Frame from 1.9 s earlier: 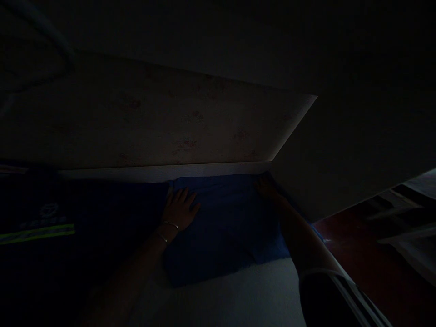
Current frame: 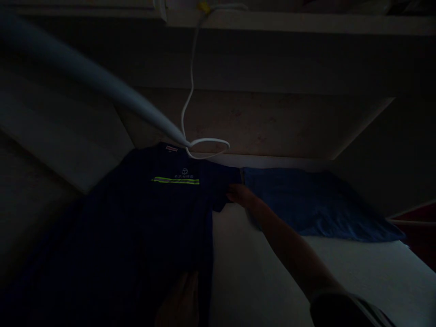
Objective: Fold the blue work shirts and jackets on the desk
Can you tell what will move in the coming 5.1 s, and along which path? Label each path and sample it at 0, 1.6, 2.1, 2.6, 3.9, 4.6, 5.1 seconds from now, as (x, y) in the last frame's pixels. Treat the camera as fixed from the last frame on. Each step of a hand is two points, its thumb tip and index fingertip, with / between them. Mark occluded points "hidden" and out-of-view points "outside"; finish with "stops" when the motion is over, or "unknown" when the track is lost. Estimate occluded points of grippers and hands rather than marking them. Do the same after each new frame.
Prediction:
blue work shirt with thin reflective stripe and white logos: (153, 234) (246, 241) (231, 232) (227, 232) (232, 228) (231, 222) (228, 221)
left hand: (185, 292)/(196, 274) (226, 207)/(226, 199) unknown
right hand: (230, 186)/(230, 186) (276, 208)/(273, 201) (264, 225)/(258, 217) (264, 225)/(258, 217) (168, 188)/(165, 183) (285, 180)/(283, 172) (293, 186)/(291, 182)

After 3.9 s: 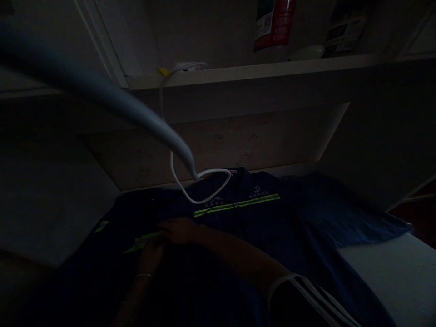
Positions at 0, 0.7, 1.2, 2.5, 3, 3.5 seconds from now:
blue work shirt with thin reflective stripe and white logos: (242, 254) (243, 245) (242, 242) (245, 247) (243, 264) (243, 261)
left hand: (163, 239)/(165, 241) (195, 210)/(194, 201) (187, 218)/(188, 210) (178, 214)/(177, 210) unknown
right hand: (161, 233)/(157, 227) (282, 192)/(278, 183) (291, 196)/(288, 191) stops

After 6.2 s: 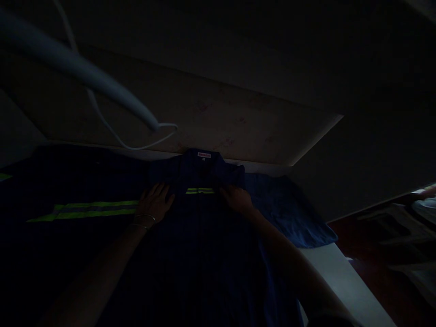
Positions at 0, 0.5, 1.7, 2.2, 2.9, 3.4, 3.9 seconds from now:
blue work shirt with thin reflective stripe and white logos: (203, 243) (200, 242) (202, 279) (205, 260) (210, 226) (194, 202) (205, 204)
right hand: (223, 189)/(226, 191) (229, 185)/(235, 178) outside unknown

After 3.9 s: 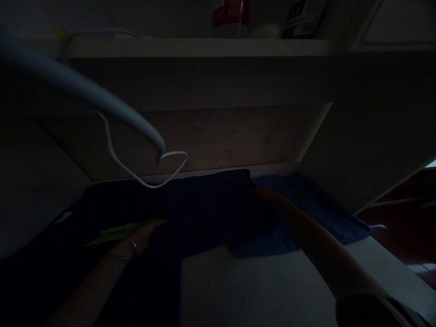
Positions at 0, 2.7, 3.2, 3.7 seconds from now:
blue work shirt with thin reflective stripe and white logos: (215, 213) (296, 213) stops
navy work jacket with wide reflective stripe: (89, 263) (100, 303) (127, 301) (162, 299)
left hand: (168, 221)/(170, 224) outside unknown
right hand: (248, 191)/(251, 196) (207, 211)/(213, 205) unknown

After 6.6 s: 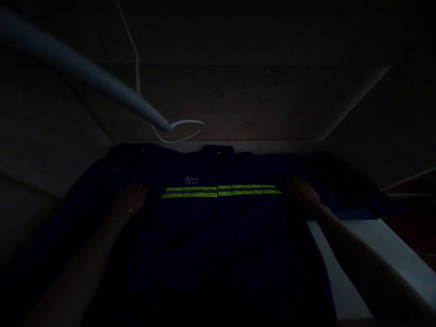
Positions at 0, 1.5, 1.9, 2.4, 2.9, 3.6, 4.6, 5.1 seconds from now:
navy work jacket with wide reflective stripe: (219, 241) (216, 239) (215, 231) (212, 231) (216, 234) (217, 229) (228, 230) (231, 231)
left hand: (148, 191)/(145, 185) (142, 229)/(152, 225) (129, 193)/(122, 191) (110, 210)/(110, 209) (116, 204)/(114, 203) (184, 211)/(185, 200) (190, 176)/(190, 169) (246, 211)/(247, 200)

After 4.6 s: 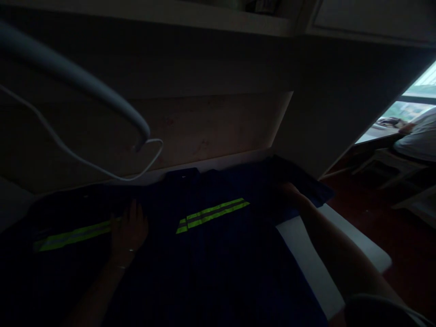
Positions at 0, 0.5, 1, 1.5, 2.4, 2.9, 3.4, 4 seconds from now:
navy work jacket with wide reflective stripe: (204, 268) (209, 266) (201, 265) (199, 262) (202, 270) (203, 273) (193, 270) (191, 255)
left hand: (151, 216)/(150, 208) (220, 237)/(220, 223) (218, 237)/(218, 222) (217, 236)/(216, 224) unknown
right hand: (272, 183)/(274, 186) (271, 171)/(272, 172) (214, 202)/(213, 201) (223, 191)/(223, 182) unknown

